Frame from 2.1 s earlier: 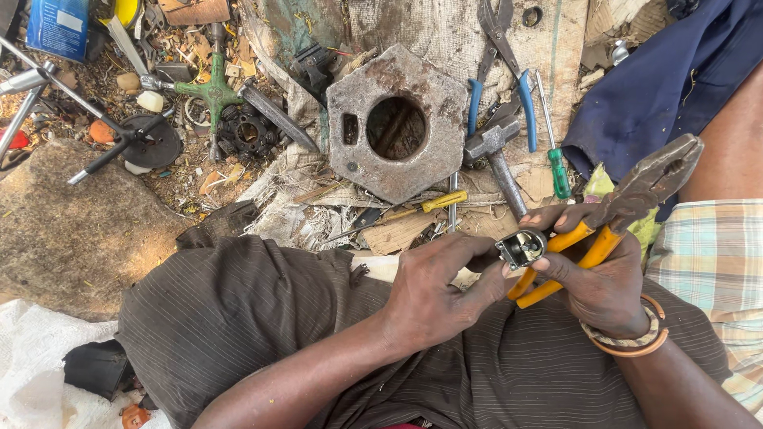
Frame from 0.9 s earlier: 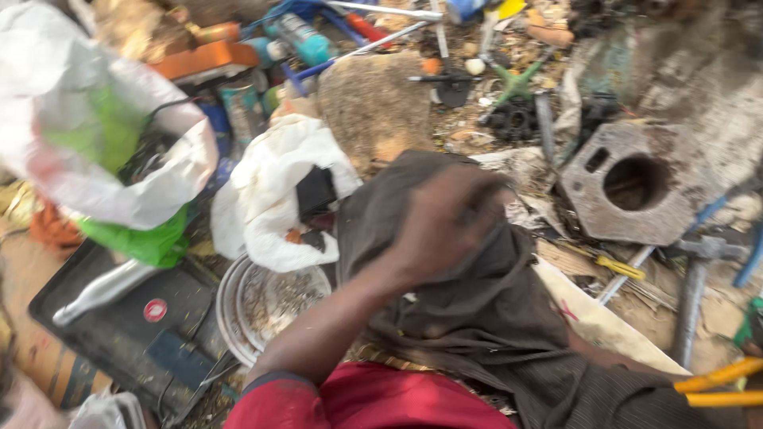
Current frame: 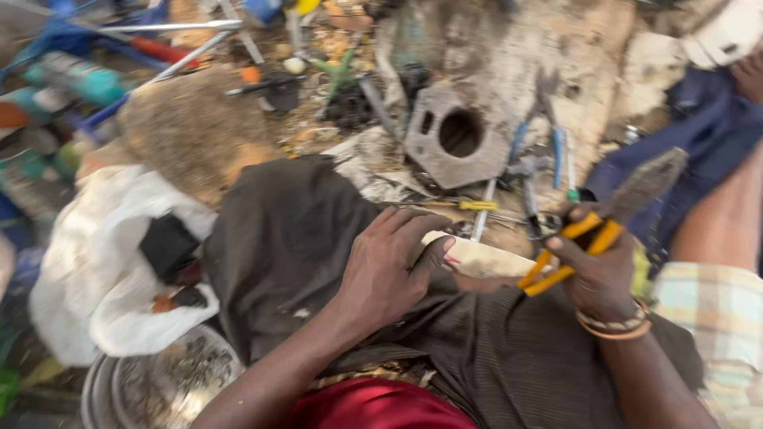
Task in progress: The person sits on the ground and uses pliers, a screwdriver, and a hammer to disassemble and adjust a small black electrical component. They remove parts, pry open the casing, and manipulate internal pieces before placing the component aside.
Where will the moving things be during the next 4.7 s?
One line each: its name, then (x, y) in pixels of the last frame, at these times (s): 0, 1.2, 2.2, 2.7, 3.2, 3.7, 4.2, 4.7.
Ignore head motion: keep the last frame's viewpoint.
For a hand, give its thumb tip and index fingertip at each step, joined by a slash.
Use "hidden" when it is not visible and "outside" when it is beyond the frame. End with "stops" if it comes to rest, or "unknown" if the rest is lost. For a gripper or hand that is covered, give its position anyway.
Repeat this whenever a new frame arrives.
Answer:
yellow-handled pliers: (606, 217) (606, 239) (610, 231) (507, 212) (501, 202) stops
small black electrical component: (547, 226) (558, 267) (551, 248) (493, 177) (504, 191) (480, 164) (477, 154) (493, 183)
left hand: (444, 244)/(440, 217) (541, 277)/(573, 236) (550, 278)/(574, 215) (495, 196)/(504, 157) (497, 205)/(513, 171) (490, 183)/(491, 142) (498, 178)/(505, 144) (491, 201)/(513, 169)
right hand: (556, 243)/(577, 222) (560, 276)/(575, 244) (564, 254)/(577, 232) (510, 223)/(524, 198) (520, 202)/(524, 186) (486, 227)/(492, 203) (494, 215)/(499, 197) (503, 204)/(501, 181)

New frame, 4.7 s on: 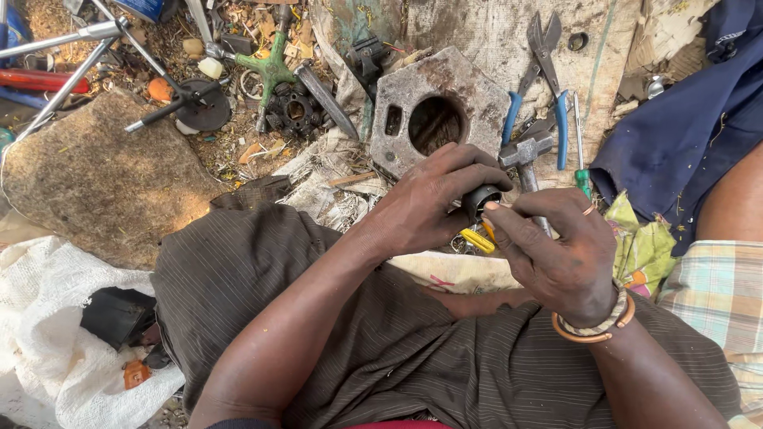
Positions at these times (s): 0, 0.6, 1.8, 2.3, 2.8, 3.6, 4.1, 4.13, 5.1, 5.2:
yellow-handled pliers: (489, 229) (489, 229) (489, 229) (489, 229) (482, 216) (567, 185) (459, 231) stops
small black electrical component: (482, 203) (483, 214) (479, 224) (465, 181) (453, 149) (414, 109) (388, 136) (389, 136) (415, 153) (416, 156)
left hand: (481, 221)/(506, 182) (479, 233)/(503, 193) (480, 247)/(505, 207) (485, 196)/(480, 156) (459, 186)/(465, 124) (391, 124)/(406, 88) (363, 75)/(388, 109) (366, 76)/(390, 109) (400, 103)/(410, 130) (400, 104)/(409, 132)
right hand: (497, 228)/(492, 208) (500, 237)/(499, 216) (493, 246)/(498, 226) (517, 193)/(531, 182) (486, 234)/(496, 205) (537, 233)/(505, 174) (462, 273)/(436, 221) (461, 277)/(431, 227) (445, 241)/(465, 212) (440, 243)/(460, 236)

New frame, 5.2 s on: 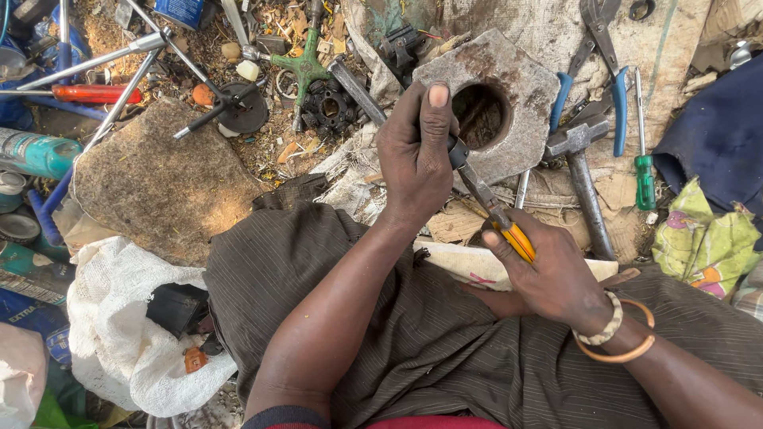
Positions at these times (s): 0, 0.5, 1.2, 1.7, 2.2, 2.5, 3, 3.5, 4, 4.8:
yellow-handled pliers: (503, 223) (497, 214) (475, 236) (502, 219) (516, 221) (511, 222) (509, 222) (515, 225) (499, 228) (494, 239)
small black electrical component: (457, 151) (441, 145) (432, 150) (431, 143) (438, 145) (443, 145) (443, 144) (451, 148) (435, 141) (433, 147)
left hand: (440, 97)/(449, 125) (430, 88)/(441, 125) (428, 91)/(423, 132) (403, 85)/(427, 128) (407, 85)/(432, 131) (411, 83)/(437, 129) (407, 86)/(436, 129) (423, 91)/(450, 138) (410, 81)/(433, 121) (405, 83)/(425, 123)
right hand: (482, 239)/(503, 231) (478, 229)/(492, 227) (473, 259)/(460, 265) (499, 237)/(492, 208) (507, 237)/(517, 228) (507, 241)/(510, 219) (506, 241)/(510, 213) (509, 235)/(509, 237) (489, 239)/(474, 236) (490, 254)/(485, 263)

